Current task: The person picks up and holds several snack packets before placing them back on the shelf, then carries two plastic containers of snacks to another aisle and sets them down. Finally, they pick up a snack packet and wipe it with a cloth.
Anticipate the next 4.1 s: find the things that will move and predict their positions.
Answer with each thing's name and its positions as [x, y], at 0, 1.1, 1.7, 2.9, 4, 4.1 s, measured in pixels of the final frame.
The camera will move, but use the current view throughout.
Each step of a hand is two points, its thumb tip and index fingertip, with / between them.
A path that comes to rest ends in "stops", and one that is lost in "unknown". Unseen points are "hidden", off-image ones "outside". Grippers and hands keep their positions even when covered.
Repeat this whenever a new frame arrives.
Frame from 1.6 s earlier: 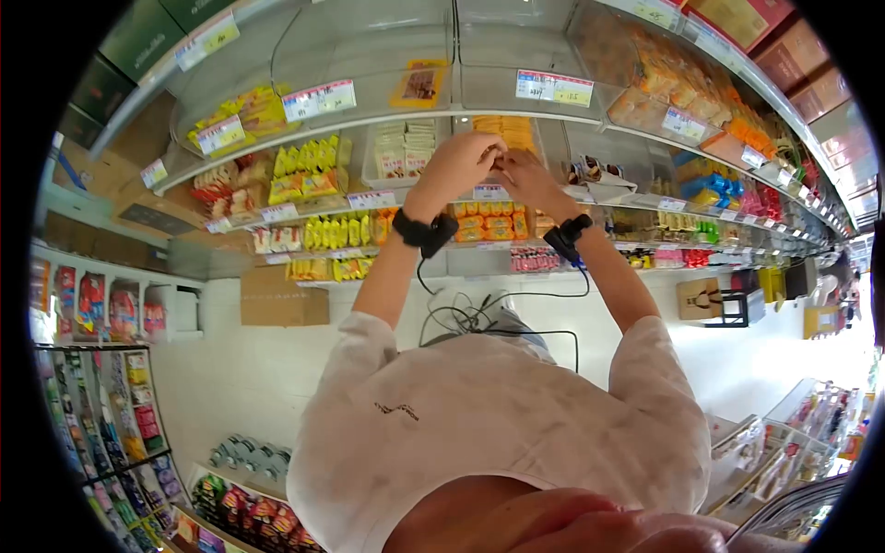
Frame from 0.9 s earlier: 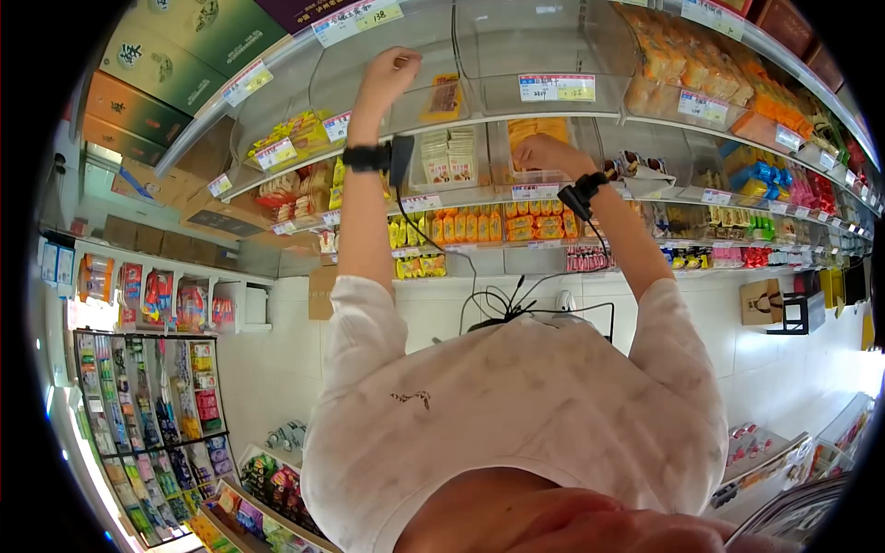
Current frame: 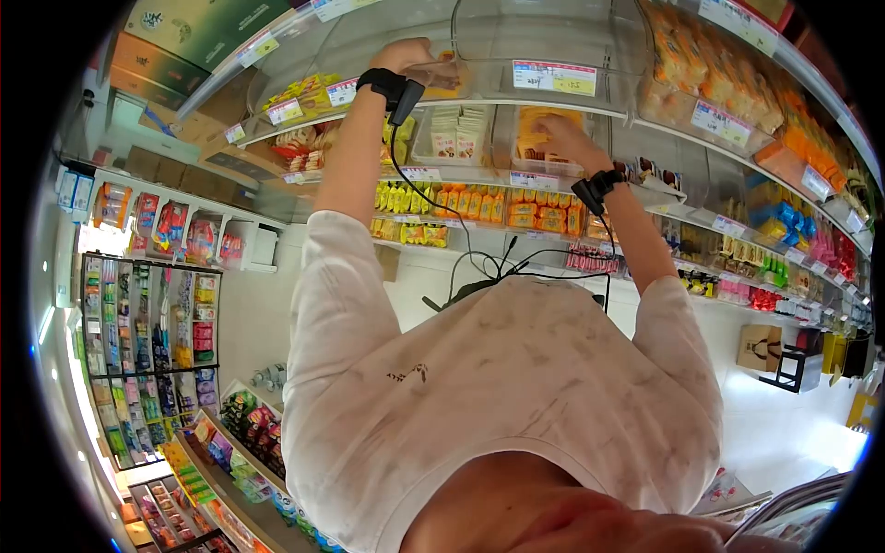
bunch of orange snack packets: [444, 77] [446, 74] [446, 69] [552, 169] [563, 169] [567, 166]
left hand: [434, 65]/[418, 62] [444, 59]/[438, 68] [455, 50]/[451, 52] [519, 171]/[519, 146] [538, 182]/[542, 176] [535, 172]/[539, 166]
right hand: [537, 147]/[538, 131] [546, 140]/[545, 127] [615, 167]/[611, 155] [570, 177]/[566, 165] [575, 175]/[572, 157] [581, 170]/[577, 155]

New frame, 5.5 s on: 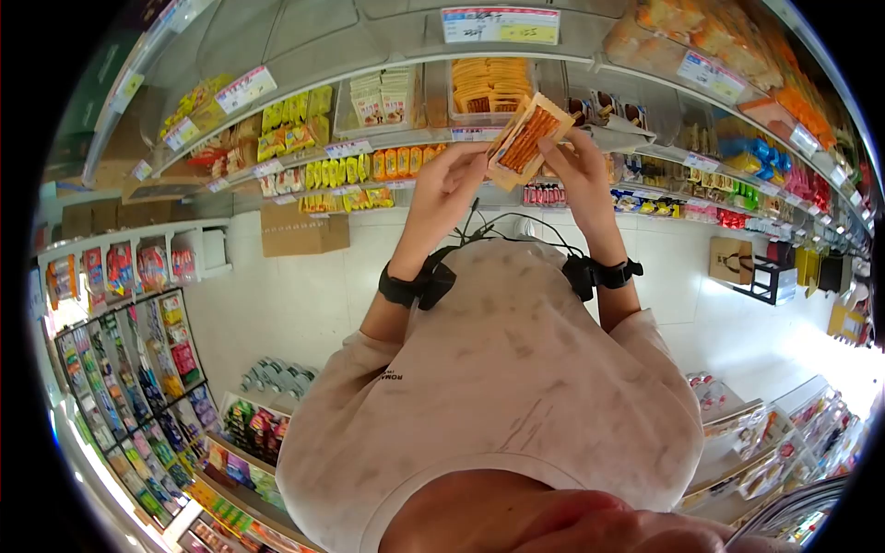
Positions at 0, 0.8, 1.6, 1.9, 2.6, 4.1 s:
bunch of orange snack packets: [527, 141] [469, 101] [461, 110] hidden hidden hidden
clear plastic container of cream packets: [380, 101] [380, 101] [380, 101] [380, 101] [380, 101] [327, 110]
left hand: [491, 165]/[493, 146] [425, 154]/[425, 148] [393, 191]/[400, 184] [334, 170]/[345, 158] [352, 125]/[364, 122] [311, 127]/[318, 130]
right hand: [544, 146]/[541, 130] [480, 106]/[479, 86] [455, 127]/[460, 102] [517, 117]/[502, 108] [538, 113]/[520, 116] [513, 78]/[491, 82]

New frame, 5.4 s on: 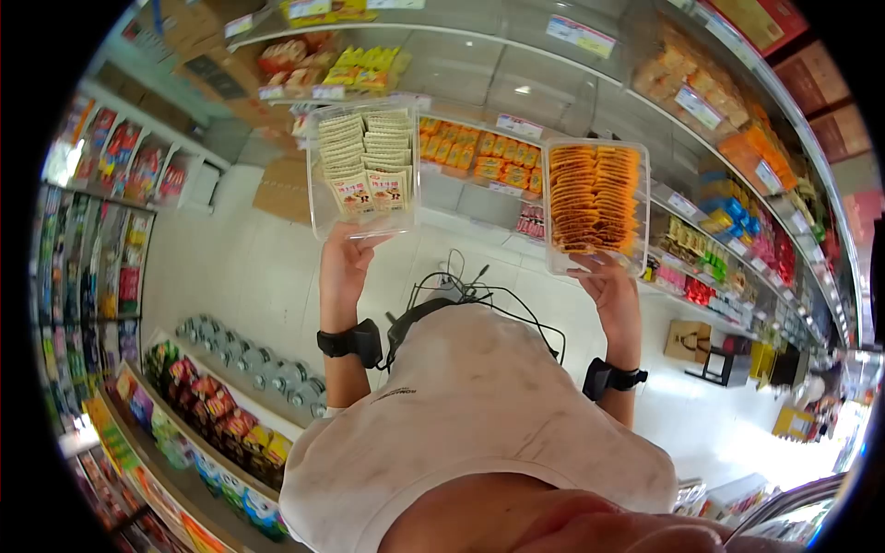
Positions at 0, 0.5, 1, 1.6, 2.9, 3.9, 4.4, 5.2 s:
clear plastic container of orange packets: [595, 205] [422, 221] [193, 255] [131, 220] [79, 277] [86, 386] [106, 445] [168, 534]
clear plastic container of cream packets: [365, 169] [230, 330] [173, 364] [110, 296] [78, 325] [97, 413] [113, 451] [164, 528]
left hand: [355, 222]/[369, 214] [251, 362]/[257, 346] [188, 387]/[193, 381] [116, 310]/[122, 304] [80, 324]/[82, 322] [95, 406]/[98, 406] [110, 444]/[113, 445] [158, 520]/[161, 520]
right hand: [609, 262]/[595, 247] [455, 266]/[447, 258] [209, 272]/[211, 275] [134, 216]/[136, 218] [79, 267]/[81, 272] [83, 376]/[85, 378] [100, 436]/[103, 438] [160, 527]/[163, 529]

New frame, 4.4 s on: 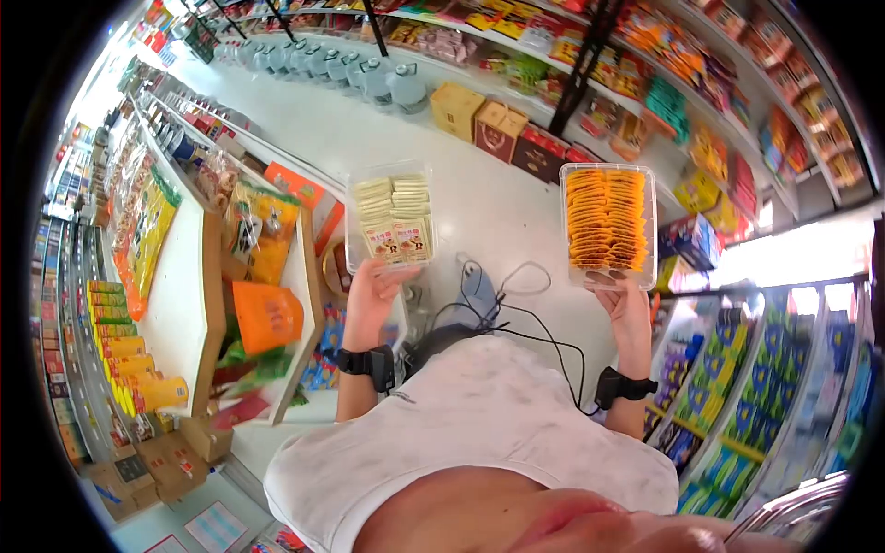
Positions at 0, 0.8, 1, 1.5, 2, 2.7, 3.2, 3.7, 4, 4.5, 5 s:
clear plastic container of orange packets: [607, 224] [396, 3] outside [280, 1] [244, 13] [212, 21] [204, 25] [195, 27] [188, 32] [191, 30] [199, 30]
clear plastic container of cream packets: [391, 218] [320, 35] [295, 29] [233, 40] [211, 42] [179, 53] [179, 46] [173, 47] [172, 45] [180, 39] [191, 32]
left hand: [379, 258]/[394, 250] [316, 47]/[324, 49] [294, 36]/[302, 39] [233, 44]/[241, 44] [207, 48]/[211, 47] [179, 56]/[182, 56] [176, 50]/[180, 50] [171, 49]/[174, 50] [169, 49]/[172, 49] [175, 43]/[177, 43] [186, 36]/[188, 37]
right hand: [620, 276]/[610, 260] [418, 1]/[412, 4] outside outside [251, 9]/[249, 13] [214, 19]/[213, 22] [206, 23]/[205, 25] [196, 26]/[195, 28] [188, 30]/[188, 33] [191, 30]/[191, 31] [197, 32]/[197, 33]

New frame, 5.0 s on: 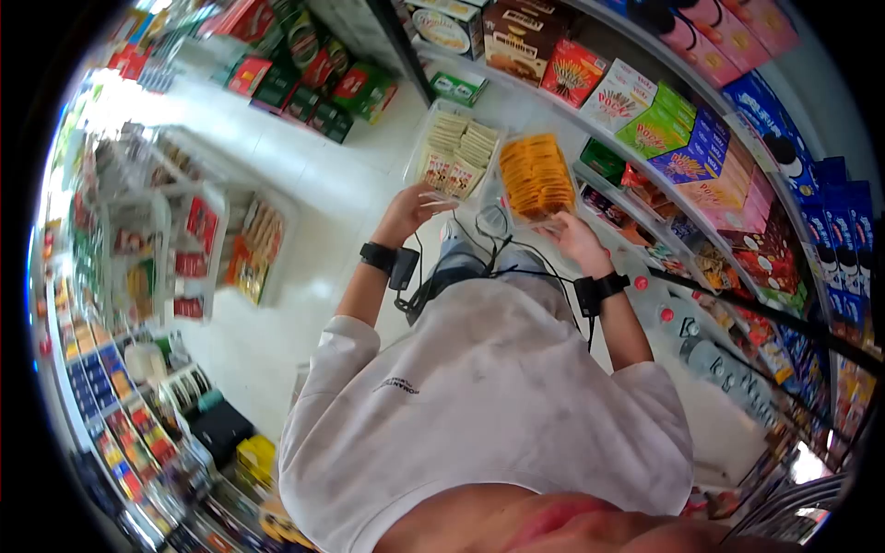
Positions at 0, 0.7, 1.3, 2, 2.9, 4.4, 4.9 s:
clear plastic container of orange packets: [536, 178] [537, 131] [548, 129] [547, 134] [554, 130] stops
clear plastic container of cream packets: [455, 153] [451, 121] [446, 129] [476, 108] [497, 102] [506, 106] [506, 106]
left hand: [428, 184]/[439, 184] [424, 146]/[438, 144] [419, 153]/[434, 156] [462, 123]/[472, 121] [492, 100]/[494, 104] [449, 165]/[455, 163] [441, 209]/[447, 208]
right hand: [554, 215]/[549, 213] [536, 149]/[529, 145] [550, 134]/[541, 131] [553, 148]/[542, 149] [573, 249]/[560, 235] [632, 430]/[635, 413] [604, 454]/[607, 444]

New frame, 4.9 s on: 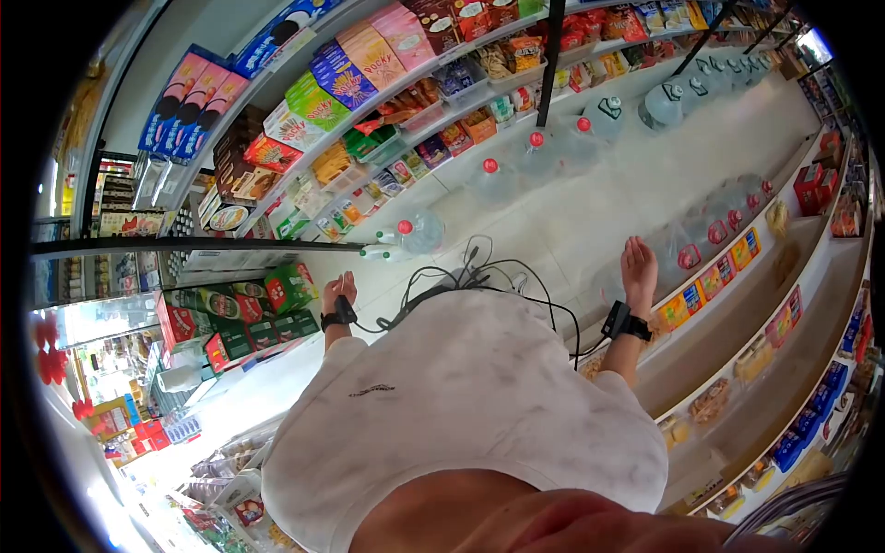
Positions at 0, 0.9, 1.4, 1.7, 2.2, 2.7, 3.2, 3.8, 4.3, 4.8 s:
white box of red-and-white snack packets: hidden hidden hidden [521, 100] [521, 100] [521, 100] [522, 101] [526, 111] [539, 125] [533, 163]
left hand: [340, 278]/[344, 275] [417, 152]/[424, 153] [450, 200]/[451, 195] [499, 204]/[493, 197] [517, 210]/[519, 204] [530, 189]/[534, 183] [529, 180]/[533, 175] [543, 173]/[549, 169] [547, 162]/[553, 162] [529, 192]/[537, 178]
right hand: [645, 246]/[637, 237] [587, 91]/[575, 93] [549, 81]/[544, 88] [549, 97]/[545, 103] [533, 112]/[534, 120] [523, 105]/[526, 115] [524, 112]/[519, 119] [548, 128]/[540, 133] [568, 138]/[562, 144] [571, 174]/[570, 177]

